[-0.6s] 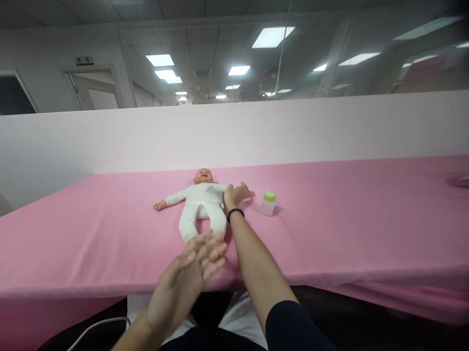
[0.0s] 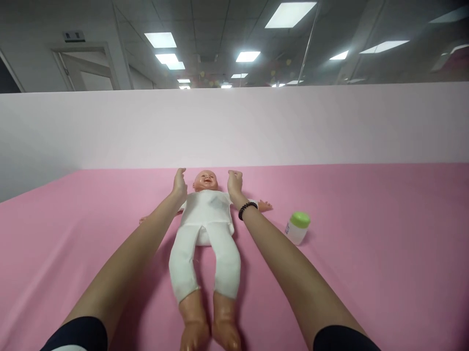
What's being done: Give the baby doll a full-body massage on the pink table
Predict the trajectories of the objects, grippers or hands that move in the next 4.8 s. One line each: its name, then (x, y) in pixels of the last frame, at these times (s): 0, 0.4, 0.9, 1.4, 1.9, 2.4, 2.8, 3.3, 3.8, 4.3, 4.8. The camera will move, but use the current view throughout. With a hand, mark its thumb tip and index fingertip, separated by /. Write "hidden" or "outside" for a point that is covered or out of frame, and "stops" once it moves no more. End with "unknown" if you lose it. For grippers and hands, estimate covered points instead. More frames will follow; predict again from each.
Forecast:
left hand: (185, 168)/(185, 170) (204, 171)/(203, 169) (206, 177)/(205, 172) stops

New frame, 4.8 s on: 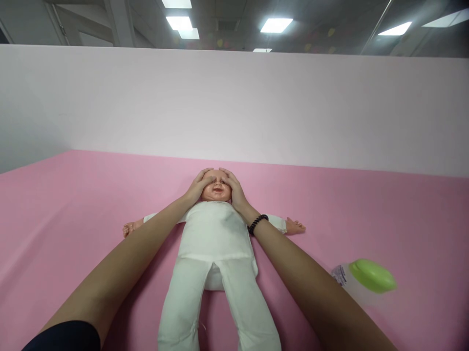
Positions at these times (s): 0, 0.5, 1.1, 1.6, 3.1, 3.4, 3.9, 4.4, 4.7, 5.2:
left hand: (215, 177)/(214, 170) (213, 177)/(214, 170) (215, 179)/(214, 170) (215, 179)/(213, 170) (217, 191)/(213, 169) (214, 198)/(212, 169) stops
right hand: (223, 178)/(219, 169) (223, 179)/(219, 170) (222, 179)/(219, 169) (223, 179)/(219, 170) (217, 195)/(220, 167) (219, 199)/(219, 167) stops

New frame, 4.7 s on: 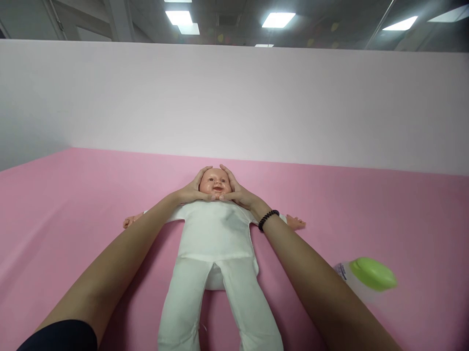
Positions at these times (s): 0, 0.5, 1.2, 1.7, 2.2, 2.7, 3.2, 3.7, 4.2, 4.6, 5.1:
clear bottle with green pump cap: (365, 280) (365, 280) (365, 280) (365, 280) (365, 280) (365, 280) (365, 280) (365, 280) (365, 280) (365, 280) (318, 272)
left hand: (217, 198)/(214, 167) (217, 199)/(213, 167) (218, 199)/(214, 167) (214, 197)/(212, 167) (215, 196)/(213, 167) (217, 198)/(212, 167) (213, 195)/(212, 167) (213, 195)/(202, 170) (176, 223)/(177, 206) (166, 217)/(164, 208) (175, 221)/(177, 193)
right hand: (220, 198)/(221, 165) (219, 199)/(222, 164) (219, 198)/(221, 165) (222, 198)/(220, 166) (220, 197)/(220, 166) (218, 197)/(220, 166) (220, 194)/(221, 166) (220, 191)/(229, 171) (263, 228)/(264, 214) (271, 231)/(274, 211) unknown

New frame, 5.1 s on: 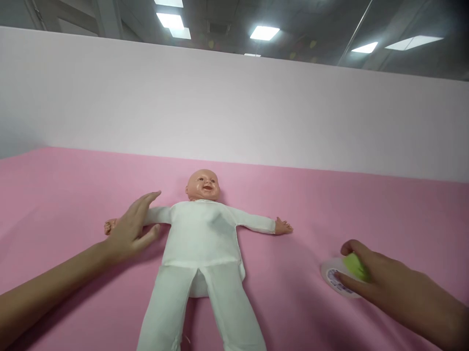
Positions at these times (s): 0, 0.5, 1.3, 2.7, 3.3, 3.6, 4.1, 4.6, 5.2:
clear bottle with green pump cap: (300, 276) (269, 271) (267, 272) (297, 251) stops
left hand: (161, 227)/(164, 197) (225, 225)/(252, 228) (225, 227)/(253, 236) (231, 225)/(285, 273) (196, 262)/(213, 248) (192, 263)/(212, 237) (190, 249)/(202, 226) (191, 258)/(210, 231) (187, 254)/(207, 240)

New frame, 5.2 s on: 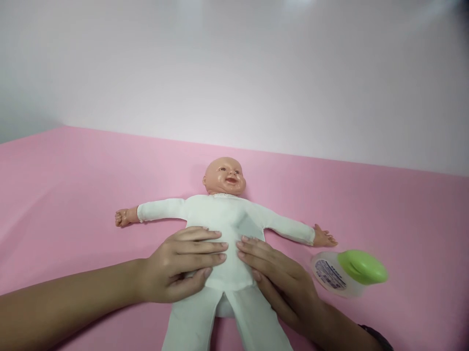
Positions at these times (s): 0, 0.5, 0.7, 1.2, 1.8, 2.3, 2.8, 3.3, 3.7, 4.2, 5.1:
left hand: (205, 265)/(233, 256) (208, 266)/(222, 221) (204, 264)/(225, 234) (209, 271)/(232, 237) (204, 269)/(232, 250) (210, 264)/(217, 215) (202, 268)/(235, 254) (208, 264)/(220, 220) (203, 266)/(231, 255) (210, 269)/(228, 228) (210, 266)/(221, 215)
right hand: (258, 273)/(239, 253) (251, 265)/(243, 226) (261, 263)/(248, 243) (252, 271)/(234, 237) (256, 270)/(238, 243) (251, 267)/(247, 226) (254, 277)/(233, 251) (252, 266)/(243, 230) (261, 294)/(236, 256) (251, 276)/(235, 237) (258, 235)/(254, 209)

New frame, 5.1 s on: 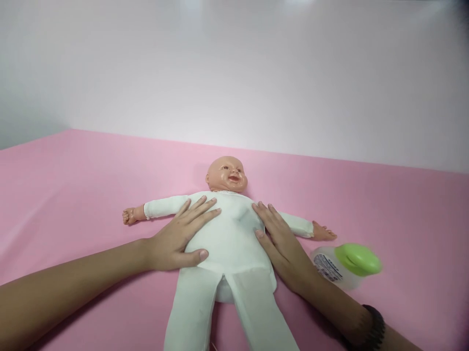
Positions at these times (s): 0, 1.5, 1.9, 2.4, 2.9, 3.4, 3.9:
left hand: (211, 257)/(221, 211) (182, 200)/(183, 183) (189, 216)/(201, 199) (176, 187)/(178, 184) (190, 225)/(207, 220) (177, 188)/(172, 182) (192, 230)/(206, 229)
right hand: (257, 230)/(253, 206) (286, 217)/(290, 198) (272, 229)/(266, 208) (300, 206)/(299, 202) (268, 238)/(252, 230) (297, 209)/(311, 199) (263, 249)/(248, 250)

